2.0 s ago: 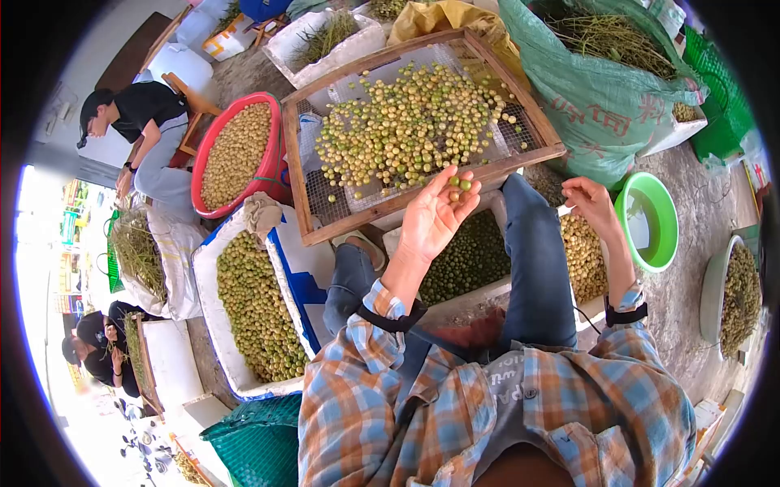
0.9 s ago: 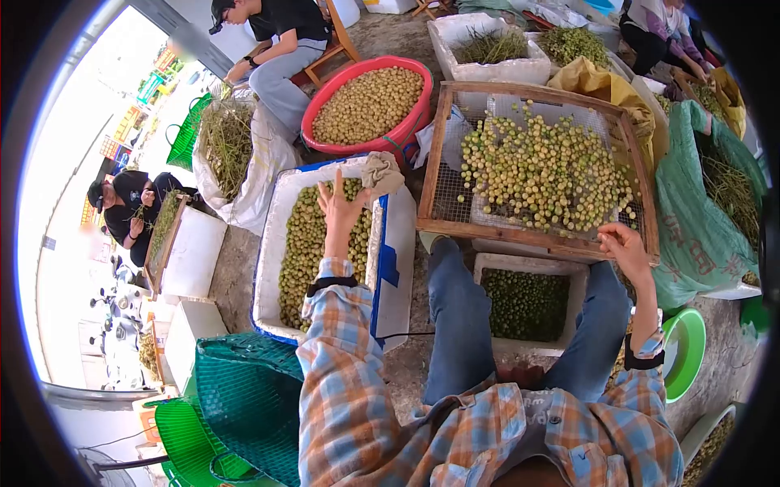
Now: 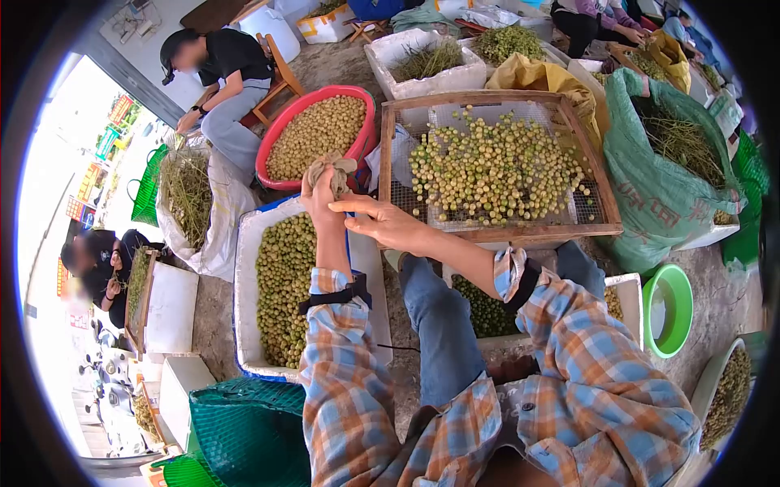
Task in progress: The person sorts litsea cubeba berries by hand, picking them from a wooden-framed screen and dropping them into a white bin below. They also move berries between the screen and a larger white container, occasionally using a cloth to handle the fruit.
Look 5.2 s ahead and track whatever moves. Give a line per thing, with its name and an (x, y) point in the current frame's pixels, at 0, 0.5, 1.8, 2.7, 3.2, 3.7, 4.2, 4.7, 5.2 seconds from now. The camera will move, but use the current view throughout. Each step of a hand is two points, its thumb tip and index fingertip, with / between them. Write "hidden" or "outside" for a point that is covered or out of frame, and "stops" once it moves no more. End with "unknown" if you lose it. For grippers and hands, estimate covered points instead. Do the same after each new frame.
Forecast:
beige cloth rag: (329, 173) (329, 196) (342, 204) stops
handful of small dark green berries: hidden hidden hidden hidden hidden hidden hidden (454, 144) (435, 141)
left hand: (330, 168)/(325, 159) (315, 194)/(324, 183) (335, 202)/(332, 191) (405, 157)/(402, 146) (441, 139)/(440, 137) (446, 157)/(448, 155) (438, 127)/(438, 128) (448, 130)/(452, 131) (426, 129)/(430, 129)
right hand: (347, 217)/(339, 200) (323, 167)/(313, 180) (380, 175)/(378, 171) (489, 133)/(481, 135) (468, 140)/(465, 140) (497, 100)/(494, 102) (494, 134)/(497, 136) (493, 136)/(491, 134) (458, 164)/(457, 145)

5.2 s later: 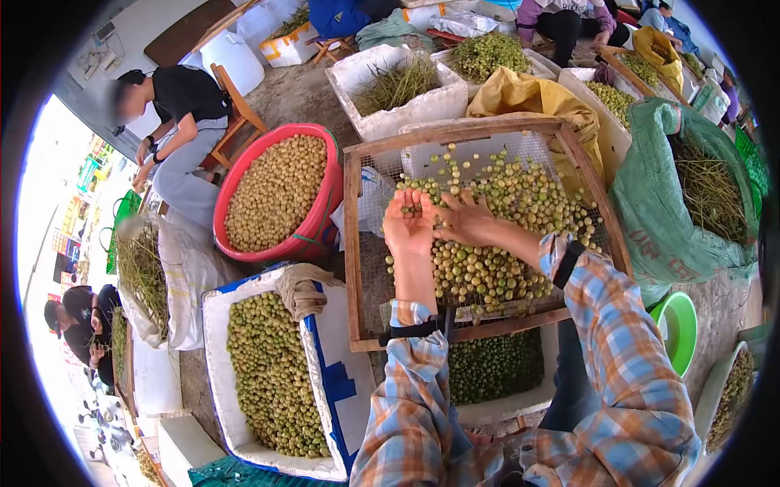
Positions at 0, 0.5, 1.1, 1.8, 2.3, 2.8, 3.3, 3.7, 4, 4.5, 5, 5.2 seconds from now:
handful of small dark green berries: (411, 211) (394, 213) (425, 223) (412, 256) (425, 260) (435, 259) (428, 259) (426, 270) (437, 266) stops
left hand: (398, 194)/(403, 196) (376, 196)/(382, 196) (415, 204)/(419, 202) (403, 236)/(407, 235) (413, 240)/(419, 239) (423, 242)/(431, 239) (413, 244)/(423, 242) (418, 249)/(423, 251) (427, 249)/(433, 247) (433, 248)/(440, 249) stops
right hand: (442, 233)/(440, 205) (479, 173)/(479, 170) (478, 217)/(471, 213) (467, 218)/(456, 215) (464, 216)/(460, 216) (472, 205)/(468, 208) (481, 212)/(479, 213) (465, 214)/(469, 212) (495, 236)/(481, 237) (507, 251)/(504, 244) (515, 249)/(515, 241) (506, 255)/(504, 246)

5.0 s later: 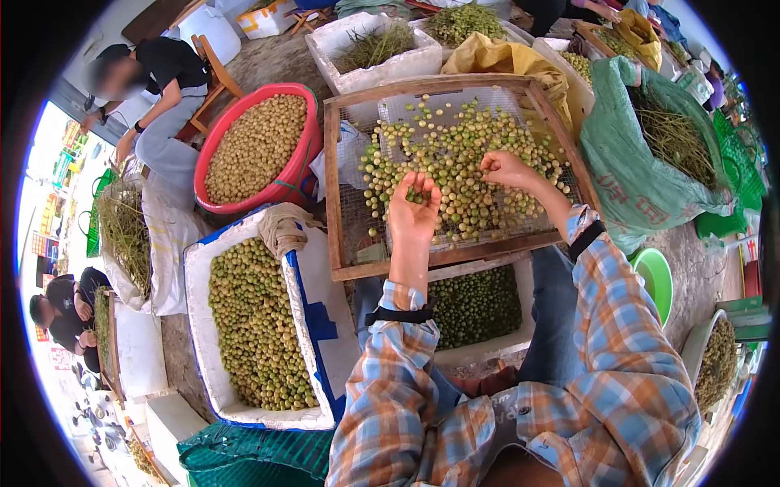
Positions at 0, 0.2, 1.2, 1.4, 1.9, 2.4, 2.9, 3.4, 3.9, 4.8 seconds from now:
handful of small dark green berries: (417, 196) (416, 195) (478, 222) hidden hidden hidden hidden hidden hidden hidden
left hand: (410, 176)/(414, 176) (410, 174)/(414, 175) (475, 194)/(490, 199) (522, 284)/(525, 282) (509, 285)/(513, 274) (517, 279)/(519, 264) (521, 282)/(525, 266) stops
right hand: (486, 181)/(486, 175) (478, 187)/(476, 179) (487, 138)/(482, 132) (499, 156)/(498, 140) (468, 157)/(462, 155) (492, 147)/(497, 149) (538, 106)/(536, 105) (485, 157)/(474, 146) (506, 135)/(501, 134) (516, 114)/(515, 115)

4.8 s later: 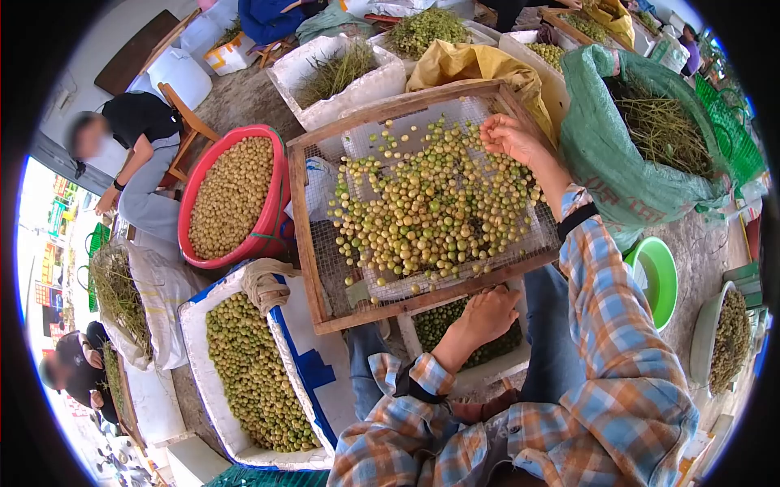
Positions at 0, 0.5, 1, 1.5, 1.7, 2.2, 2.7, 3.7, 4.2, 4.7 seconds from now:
small handful of green berries: hidden hidden hidden hidden (417, 241) (418, 245) (391, 245) (389, 247) (400, 244) (460, 246)
left hand: (512, 313)/(514, 296) (511, 278)/(514, 258) (483, 246)/(483, 235) (421, 222)/(428, 219) (409, 223)/(413, 221) (408, 227)/(414, 223) (380, 224)/(384, 223) (379, 226)/(384, 224) (386, 227)/(393, 222) (447, 225)/(467, 216)
right hand: (485, 129)/(483, 131) (472, 154)/(474, 155) (461, 165)/(471, 166) (478, 196)/(482, 198) (473, 198)/(475, 195) (425, 200)/(417, 201) (426, 191)/(429, 187) (429, 181)/(428, 183) (442, 190)/(439, 188) (478, 250)/(469, 240)

